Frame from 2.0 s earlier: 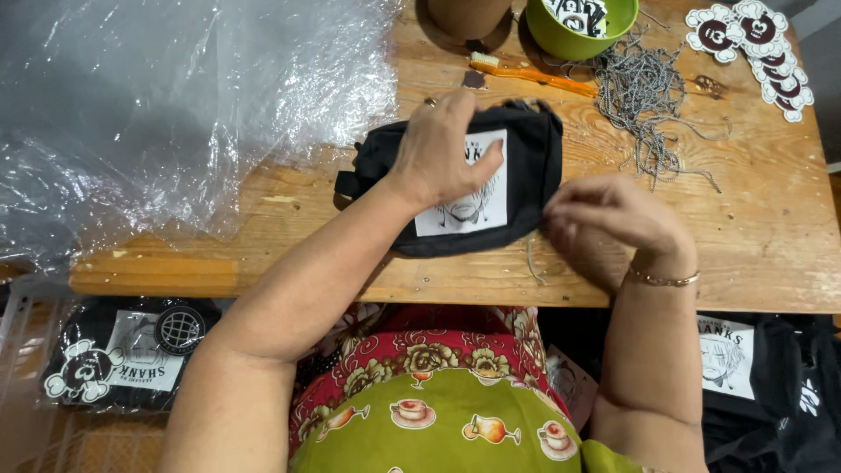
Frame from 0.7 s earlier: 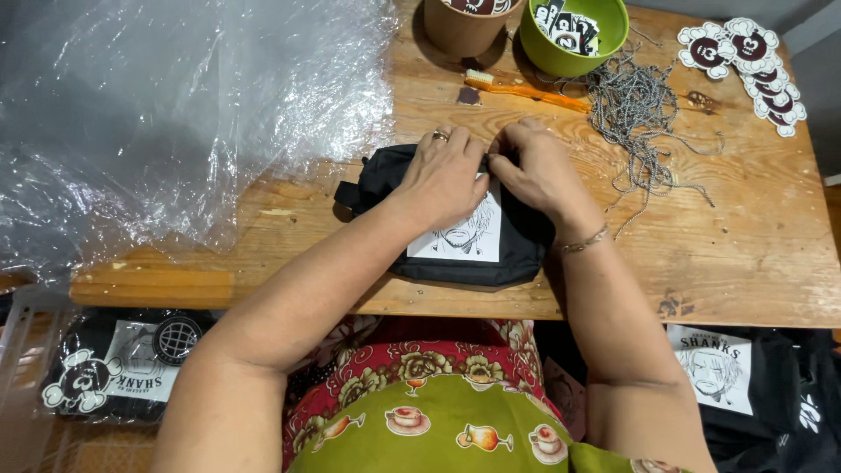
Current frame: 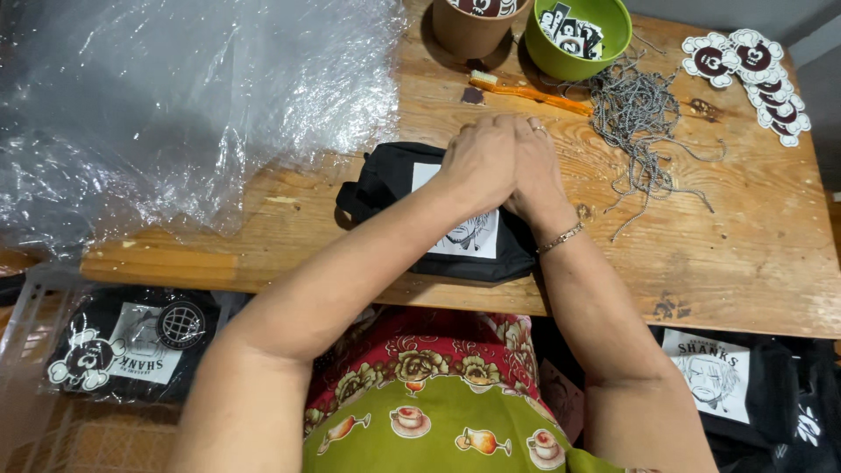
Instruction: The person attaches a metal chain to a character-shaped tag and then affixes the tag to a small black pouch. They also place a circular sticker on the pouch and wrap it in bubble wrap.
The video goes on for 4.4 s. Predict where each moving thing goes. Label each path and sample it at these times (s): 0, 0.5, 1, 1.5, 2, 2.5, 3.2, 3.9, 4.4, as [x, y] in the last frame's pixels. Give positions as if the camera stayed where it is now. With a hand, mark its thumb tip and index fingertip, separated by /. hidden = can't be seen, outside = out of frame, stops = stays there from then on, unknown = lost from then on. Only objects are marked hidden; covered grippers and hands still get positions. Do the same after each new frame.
skull-and-crossbones tag: hidden hidden hidden hidden hidden outside outside [520, 97] [498, 163]
left hand: [505, 154]/[504, 140] [487, 145]/[488, 150] [490, 158]/[482, 163] [493, 159]/[491, 159] [501, 160]/[513, 157] [504, 165]/[502, 162] [503, 165]/[496, 161] [484, 122]/[493, 122] [500, 143]/[504, 126]
right hand: [481, 164]/[491, 151] [497, 163]/[502, 159] [502, 166]/[505, 153] [507, 173]/[509, 157] [523, 109]/[525, 97] outside outside [540, 70]/[534, 80] [502, 138]/[502, 124]

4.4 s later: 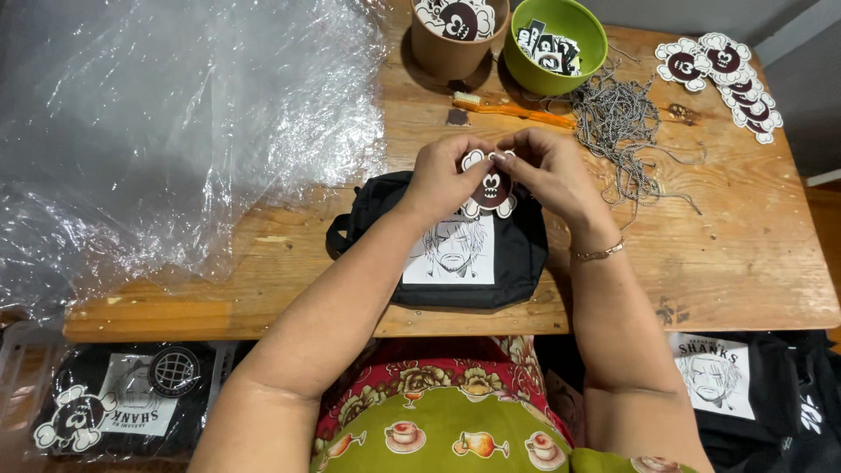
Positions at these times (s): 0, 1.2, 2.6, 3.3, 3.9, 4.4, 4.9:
skull-and-crossbones tag: [490, 184] [493, 187] [500, 170] [507, 173] [506, 181] [508, 189] [514, 192]
short metal ball chain: hidden [583, 122] [500, 157] [505, 168] [506, 168] [507, 158] [509, 162]
left hand: [490, 164]/[493, 148] [491, 167]/[492, 155] [497, 164]/[499, 143] [504, 169]/[511, 144] [500, 172]/[500, 118] [501, 158]/[503, 159] [510, 166]/[510, 162]
right hand: [492, 160]/[491, 146] [589, 122]/[589, 114] [504, 157]/[507, 157] [509, 155]/[514, 156] [503, 157]/[506, 146] [504, 161]/[508, 150] [507, 165]/[511, 154]

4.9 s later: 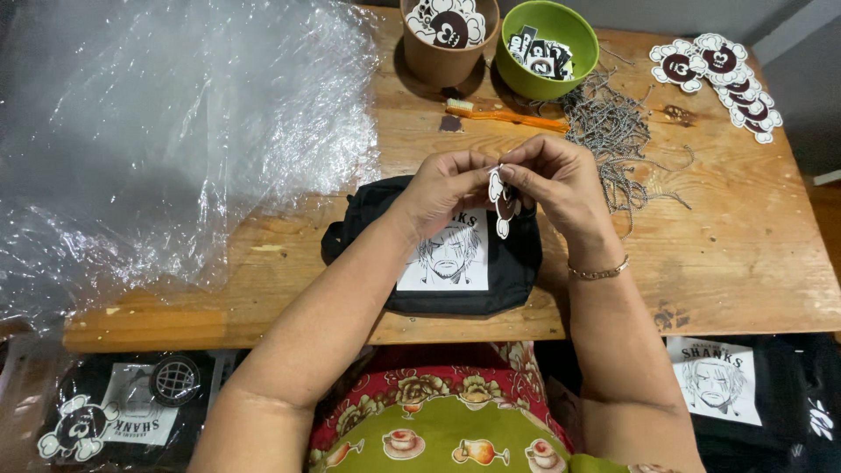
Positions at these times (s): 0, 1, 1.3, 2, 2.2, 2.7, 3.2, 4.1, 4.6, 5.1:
left hand: [500, 173]/[501, 168] [516, 178]/[509, 165] [498, 173]/[499, 157] [490, 171]/[497, 152] [493, 178]/[499, 155] [494, 182]/[494, 149] [496, 184]/[493, 140] [500, 180]/[504, 177] [499, 174]/[504, 169] [494, 182]/[500, 164]

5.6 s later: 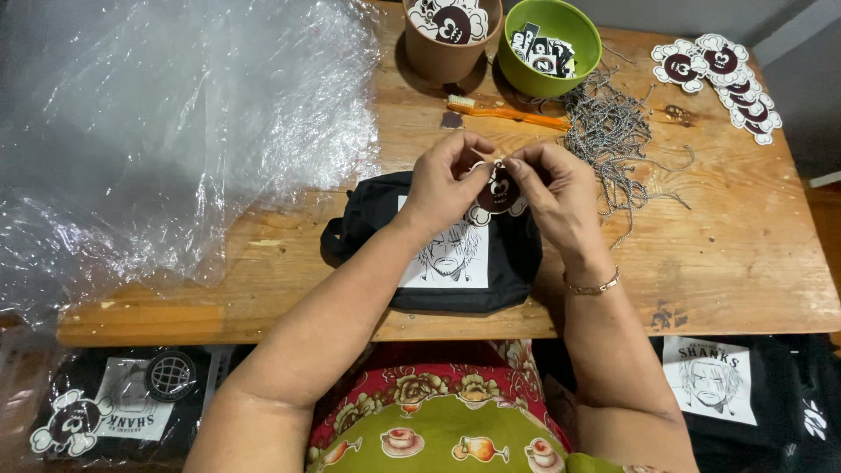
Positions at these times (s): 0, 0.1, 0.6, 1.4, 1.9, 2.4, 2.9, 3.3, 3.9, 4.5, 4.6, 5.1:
short metal ball chain: [499, 163] [499, 163] [506, 162] [499, 169] [519, 159] [525, 165] [498, 167] [501, 166] [502, 175] [508, 180] [507, 181] [510, 174]
left hand: [488, 169]/[494, 148] [489, 167]/[499, 154] [500, 168]/[502, 173] [482, 160]/[485, 159] [478, 155]/[480, 159] [486, 170]/[492, 157] [488, 169]/[489, 151] [486, 169]/[489, 151] [497, 169]/[501, 151] [506, 178]/[515, 161] [505, 178]/[514, 147] [502, 188]/[515, 159]
right hand: [510, 159]/[509, 165] [504, 163]/[501, 163] [505, 166]/[499, 153] [507, 176]/[507, 180] [562, 161]/[561, 176] [558, 158]/[556, 138] [502, 174]/[504, 173] [504, 170]/[502, 173] [507, 174]/[505, 181] [514, 173]/[515, 179] stops

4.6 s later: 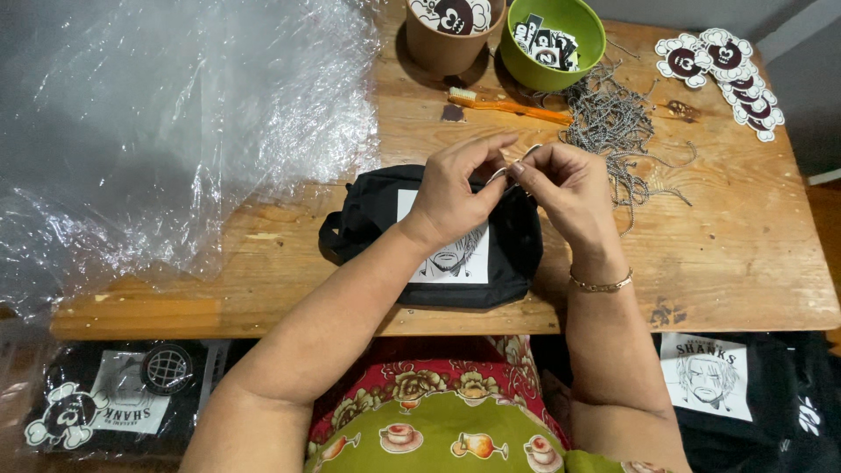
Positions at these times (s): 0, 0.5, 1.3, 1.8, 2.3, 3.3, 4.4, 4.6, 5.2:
skull-and-crossbones tag: [513, 175] [514, 184] [507, 176] [508, 172] [505, 175] [512, 176] [509, 194] [505, 204] [512, 206]
short metal ball chain: [510, 176] [513, 168] [506, 164] [516, 162] [509, 159] [514, 170] [513, 174] [509, 175] [515, 178]
left hand: [508, 172]/[518, 141] [505, 183]/[519, 153] [500, 175]/[511, 150] [492, 165]/[505, 145] [497, 168]/[503, 148] [510, 171]/[519, 162] [507, 169]/[515, 163] [506, 174]/[511, 169] [514, 182]/[517, 177]
right hand: [513, 167]/[518, 171] [512, 169]/[522, 170] [510, 166]/[513, 157] [515, 170]/[515, 163] [515, 159]/[512, 161] [518, 172]/[522, 171] [514, 171]/[520, 161] [509, 179]/[514, 166] [509, 187]/[517, 174]

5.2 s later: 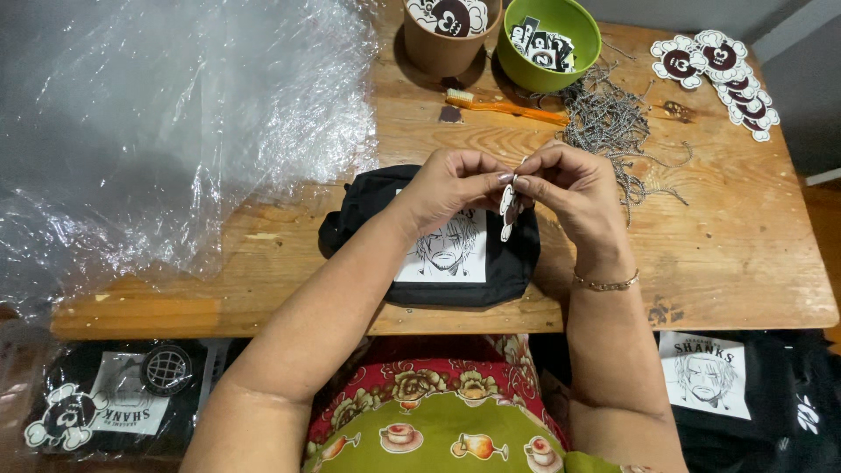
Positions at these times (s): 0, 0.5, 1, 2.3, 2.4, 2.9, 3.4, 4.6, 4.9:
skull-and-crossbones tag: [510, 205] [496, 202] [495, 195] [496, 194] [496, 196] [498, 200] [500, 200] [499, 234] [497, 234]
short metal ball chain: [513, 177] [489, 175] [495, 173] [511, 192] [513, 195] [514, 163] [501, 160] [482, 187] [481, 190]
left hand: [511, 181]/[514, 177] [484, 155]/[482, 159] [489, 171]/[482, 145] [495, 168]/[495, 155] [494, 170]/[496, 157] [499, 165]/[497, 156] [492, 155]/[501, 149] [475, 171]/[467, 165] [459, 187]/[461, 178]
right hand: [507, 186]/[514, 174] [487, 182]/[490, 169] [497, 184]/[501, 180] [520, 198]/[513, 181] [512, 203]/[511, 179] [526, 164]/[517, 159] [508, 159]/[506, 151] [485, 188]/[483, 191] [484, 191]/[481, 188]

